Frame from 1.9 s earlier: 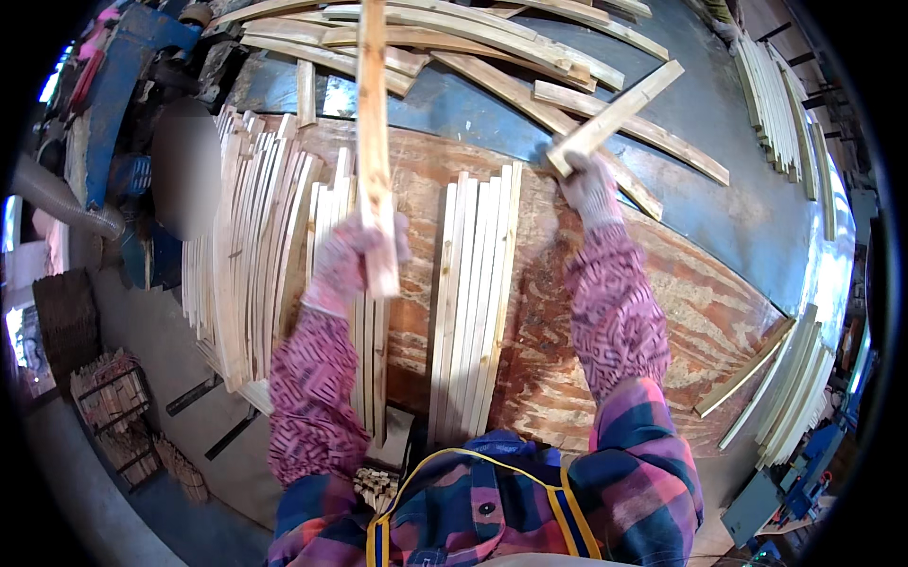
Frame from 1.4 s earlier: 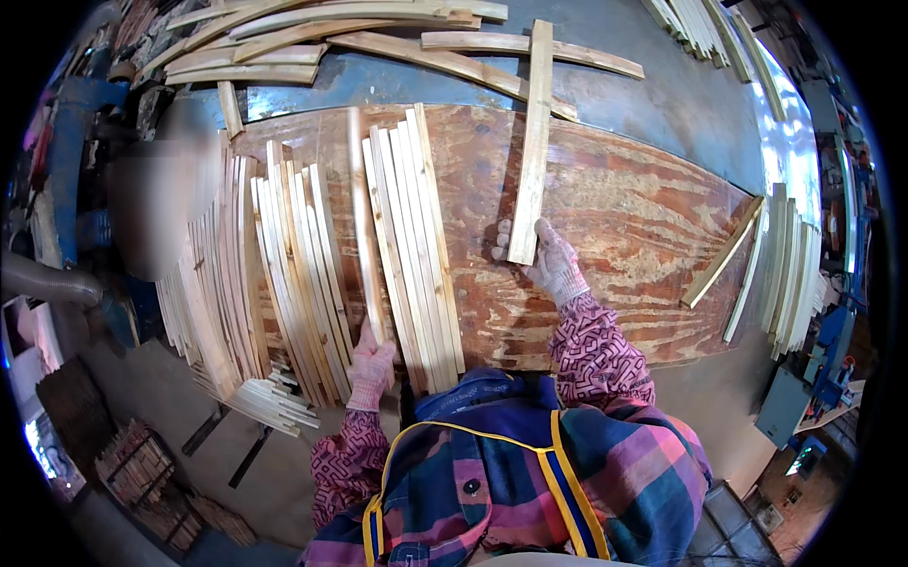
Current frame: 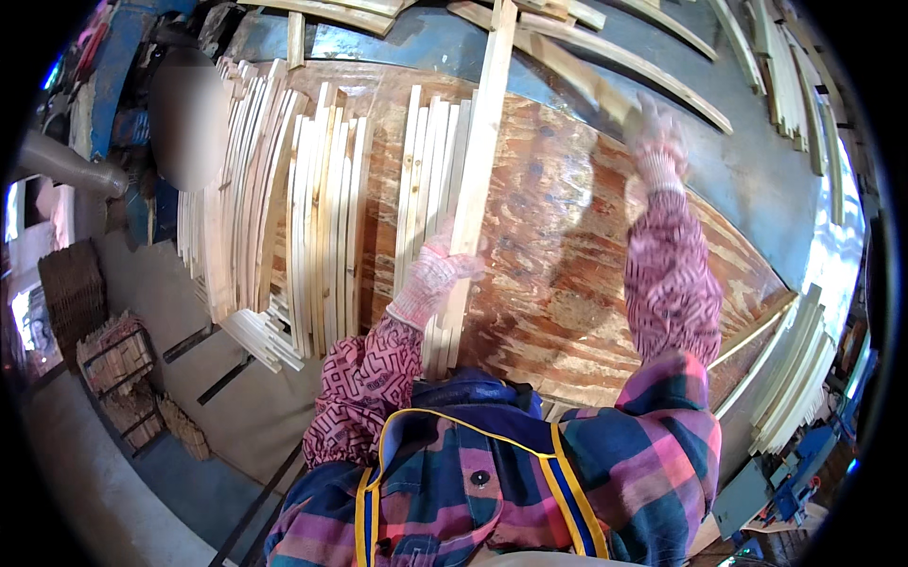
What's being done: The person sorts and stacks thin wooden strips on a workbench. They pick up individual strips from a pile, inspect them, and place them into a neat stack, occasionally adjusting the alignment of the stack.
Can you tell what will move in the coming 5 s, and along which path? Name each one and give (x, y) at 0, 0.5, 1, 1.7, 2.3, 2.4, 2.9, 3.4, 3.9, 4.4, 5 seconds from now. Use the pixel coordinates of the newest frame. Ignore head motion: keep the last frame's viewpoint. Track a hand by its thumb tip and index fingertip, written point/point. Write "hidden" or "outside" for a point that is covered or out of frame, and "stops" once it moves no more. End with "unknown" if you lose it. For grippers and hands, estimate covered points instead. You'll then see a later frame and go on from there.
pale wooden strip: (480, 163) (426, 165) (380, 259) (390, 258) (398, 230) (396, 209) stops
knotty wooden strip: (553, 60) (563, 182) (551, 235) (537, 256) (541, 225) (501, 220) (483, 209) stops
pale wooden strip: hidden hidden hidden hidden hidden hidden outside outside (638, 194) (542, 162) (496, 218)
tan wooden strip: hidden hidden hidden hidden hidden hidden outside outside (614, 215) (602, 212) (576, 269)
left hand: (477, 256)/(465, 209) (411, 287)/(376, 238) (380, 325)/(386, 294) (394, 314)/(387, 279) (415, 268)/(384, 239) (427, 254)/(388, 231) (430, 266)/(388, 245) (429, 262)/(388, 241) (454, 259)/(419, 219) (513, 291)/(487, 250) (555, 307)/(550, 277)
right hand: (636, 124)/(642, 94) (537, 291)/(577, 259) (548, 284)/(529, 282) (540, 286)/(520, 284) (522, 286)/(545, 257) (488, 308)/(522, 261) (512, 22)/outside (581, 66)/(590, 48) (595, 290)/(631, 272) (564, 299)/(589, 281) (527, 348)/(527, 333)

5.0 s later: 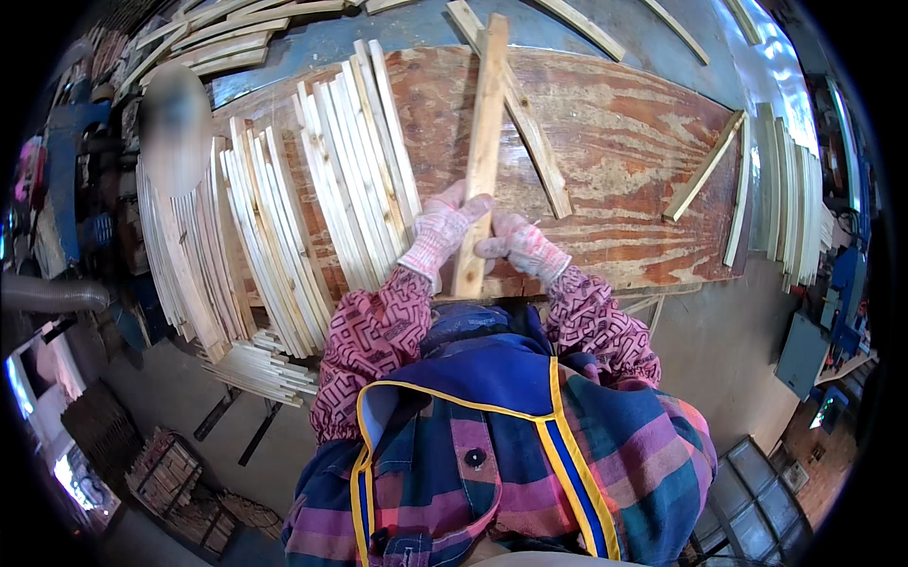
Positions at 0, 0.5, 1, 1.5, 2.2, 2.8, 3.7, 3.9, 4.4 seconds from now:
tan wooden strip: (484, 156) (460, 163) (447, 175) (440, 178) (438, 182) (306, 199) (330, 215) (309, 230) (221, 291)
greenish wooden strip: (521, 116) (510, 110) (489, 147) (543, 97) (656, 119) (695, 180) stops
left hand: (484, 199)/(474, 182) (461, 204)/(462, 197) (441, 214)/(445, 199) (439, 236)/(436, 195) (443, 248)/(445, 217) (351, 281)/(317, 266) (356, 265)/(337, 258) (333, 298)/(320, 285) (289, 354)/(270, 332)
right hand: (478, 248)/(475, 239) (521, 192)/(543, 163) (527, 189)/(503, 200) (562, 161)/(556, 146) (659, 195)/(659, 188) (405, 199)/(403, 179) (477, 194)/(478, 182) (417, 209)/(424, 189) (239, 350)/(234, 318)

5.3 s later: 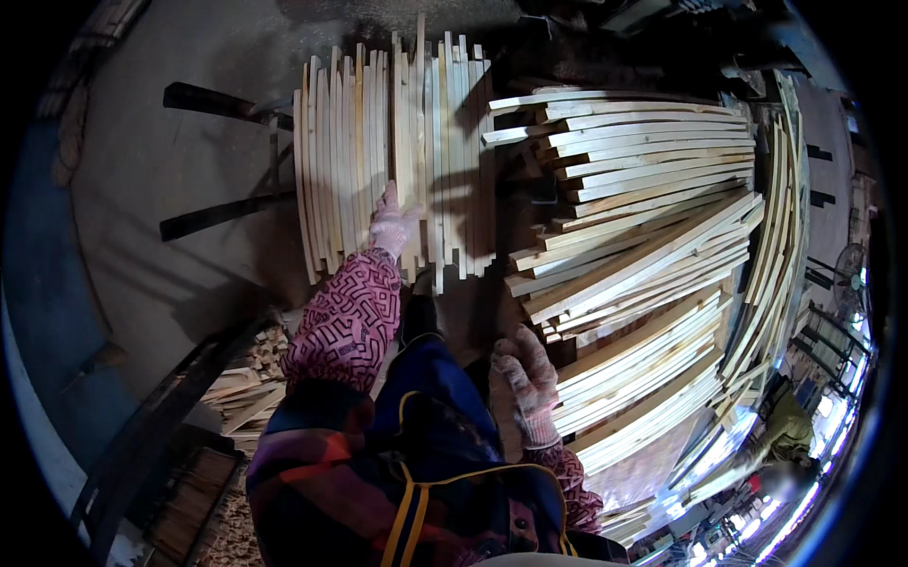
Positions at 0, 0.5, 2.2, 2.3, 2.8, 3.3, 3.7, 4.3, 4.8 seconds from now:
bundle of pale wooden strips: (645, 418) (645, 418) (653, 412) (663, 439) (726, 495) (631, 431) (625, 447) (637, 468) (641, 485)
left hand: (416, 206)/(385, 187) (383, 196)/(382, 191) (648, 381)/(642, 348) (651, 420)/(653, 383) (711, 474)/(746, 454) (578, 401)/(594, 387) (604, 404)/(611, 374) (590, 454)/(610, 426) (603, 451)/(615, 431)
right hand: (502, 362)/(513, 335) (505, 366)/(518, 336) (646, 400)/(642, 395) (653, 424)/(650, 420) (707, 493)/(713, 486) (564, 445)/(586, 432) (596, 448)/(593, 439) (591, 476)/(583, 470) (545, 494)/(539, 486)

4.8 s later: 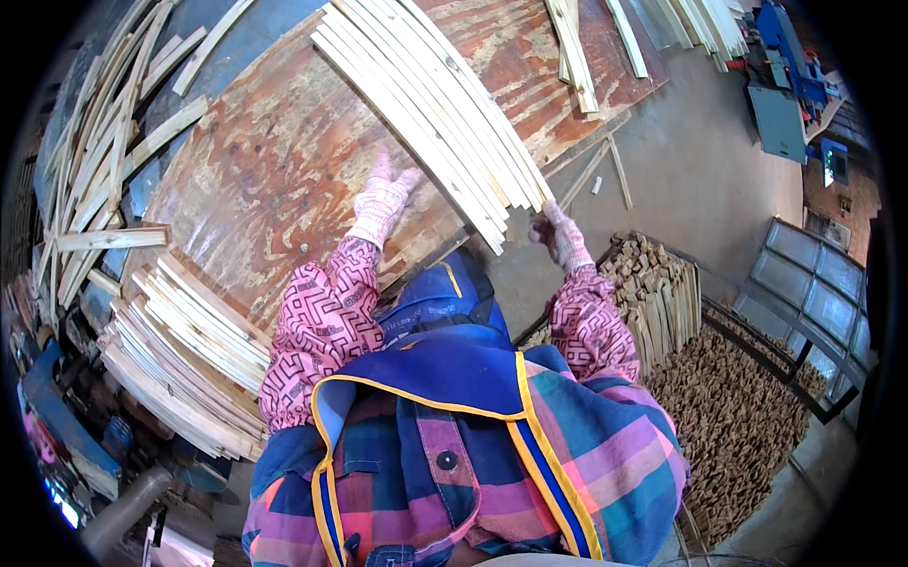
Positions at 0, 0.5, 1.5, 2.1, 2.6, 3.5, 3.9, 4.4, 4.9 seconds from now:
thin pale wooden strip: (480, 96) (505, 110) (364, 81) stops
greenish wooden strip: (106, 240) (106, 240) (106, 240) (155, 228) (234, 237) (323, 66) (596, 26) hidden hidden
knotty wooden strip: hidden hidden hidden hidden hidden (271, 222) (264, 226) (232, 244) (251, 287)
pale wooden strip: hidden hidden hidden hidden hidden hidden hidden (202, 89) (224, 143)
left hand: (415, 172)/(386, 148) (438, 83)/(429, 33) (324, 355)/(291, 355) (290, 357)/(269, 351) (360, 412)/(371, 400) (326, 309)/(317, 293) (254, 238)/(249, 206) (232, 238)/(226, 225) (259, 282)/(258, 274)
right hand: (551, 198)/(541, 205) (610, 236)/(599, 226) (251, 231)/(254, 221) (207, 193)/(211, 170) (307, 218)/(311, 205) (422, 141)/(405, 79) (533, 61)/(570, 16) (274, 62)/(265, 30) (305, 148)/(288, 119)

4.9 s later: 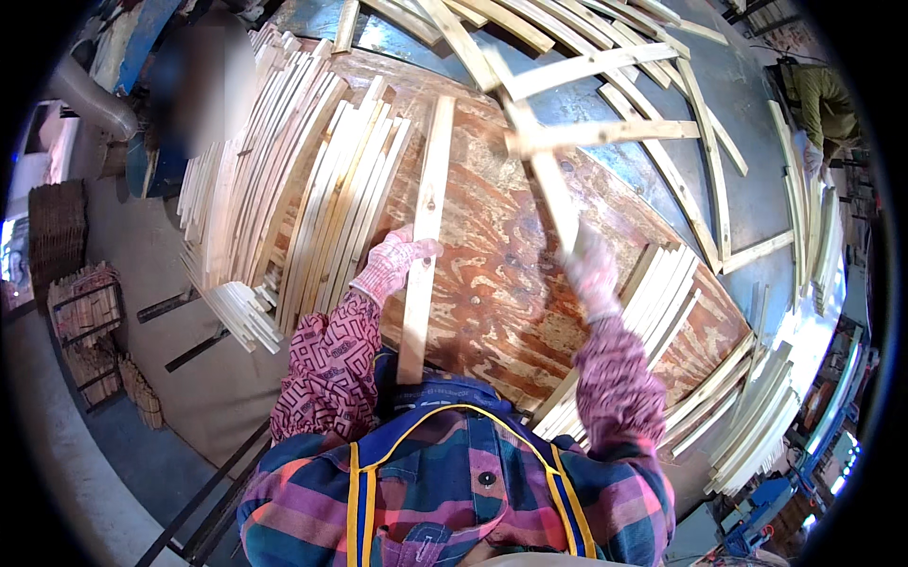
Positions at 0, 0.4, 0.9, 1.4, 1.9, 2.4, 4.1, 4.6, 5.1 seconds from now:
pale wooden strip: (542, 159) (555, 162) (554, 169) (551, 211) (551, 211) (548, 172) (443, 176) stops
knotty wooden strip: (603, 135) (620, 173) (595, 249) (724, 366) hidden hidden hidden hidden hidden
pale wooden strip: (457, 38) (457, 38) (457, 38) (501, 60) (467, 164) (408, 204) (429, 187) stops
pale wooden strip: hidden hidden hidden hidden (550, 27) (550, 27) (482, 136) (472, 158) (472, 158)
pale wooden strip: hidden hidden hidden hidden hidden (608, 57) (608, 57) (588, 116) (503, 204)
knotty wooden strip: (589, 67) (589, 67) (589, 67) (589, 67) (589, 67) (589, 67) (589, 67) (589, 67) (615, 134)
left hand: (434, 245)/(433, 235) (428, 267)/(434, 259) (509, 245)/(535, 231) (501, 166)/(476, 126) (449, 248)/(453, 233) (389, 306)/(369, 275) (485, 239)/(469, 221) (516, 213)/(507, 174) (471, 179)/(516, 208)
right hand: (564, 250)/(579, 221) (597, 175)/(636, 189) (556, 296)/(598, 271) (682, 308)/(714, 310) (594, 156)/(596, 148) (521, 213)/(558, 195) (571, 142)/(561, 150) (514, 222)/(519, 207) (587, 148)/(605, 151)

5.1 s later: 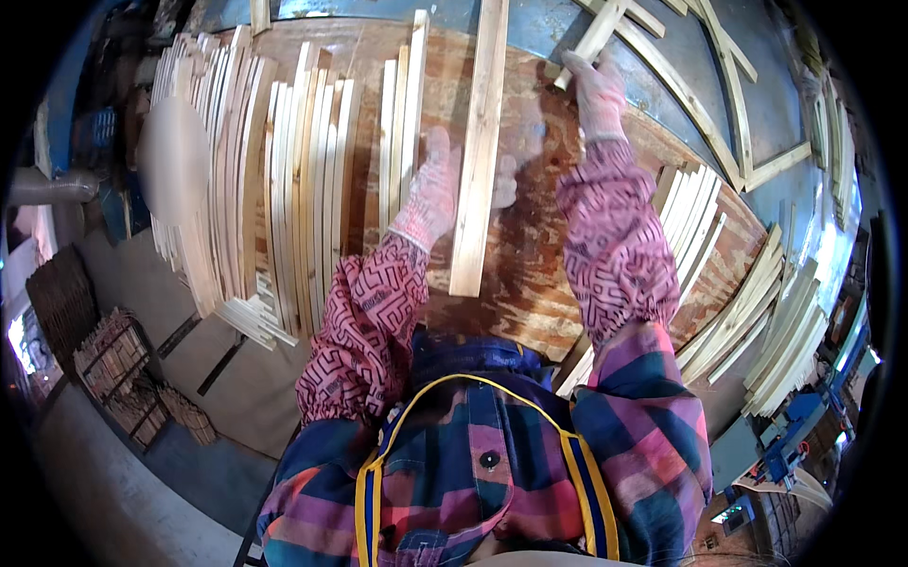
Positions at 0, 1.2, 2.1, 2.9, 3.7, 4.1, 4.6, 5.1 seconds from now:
pale wooden strip: (480, 142) (427, 172) (427, 172) (427, 172) hidden hidden hidden hidden
knotty wooden strip: (593, 40) (512, 173) (416, 174) (266, 153) (266, 153) hidden hidden hidden
pale wooden strip: hidden (617, 7) (583, 99) (547, 177) (427, 132) (432, 141) stops
pale wooden strip: hidden hidden hidden hidden (631, 9) (658, 122) (494, 110) (450, 136)
knotty wooden strip: (681, 92) (681, 92) (681, 92) (681, 92) (681, 92) (681, 92) (636, 45) (538, 131)
left hand: (434, 125)/(495, 143) (491, 228)/(493, 217) (417, 233)/(413, 201) (280, 198)/(248, 172) (437, 239)/(429, 200) (650, 167)/(640, 176) (498, 225)/(490, 190) (539, 220)/(507, 172)
right hand: (563, 60)/(585, 60) (640, 80)/(667, 67) (546, 202)/(593, 183) (531, 239)/(536, 211) (695, 91)/(699, 74) (679, 145)/(686, 127) (682, 129)/(681, 109) (538, 186)/(536, 163)

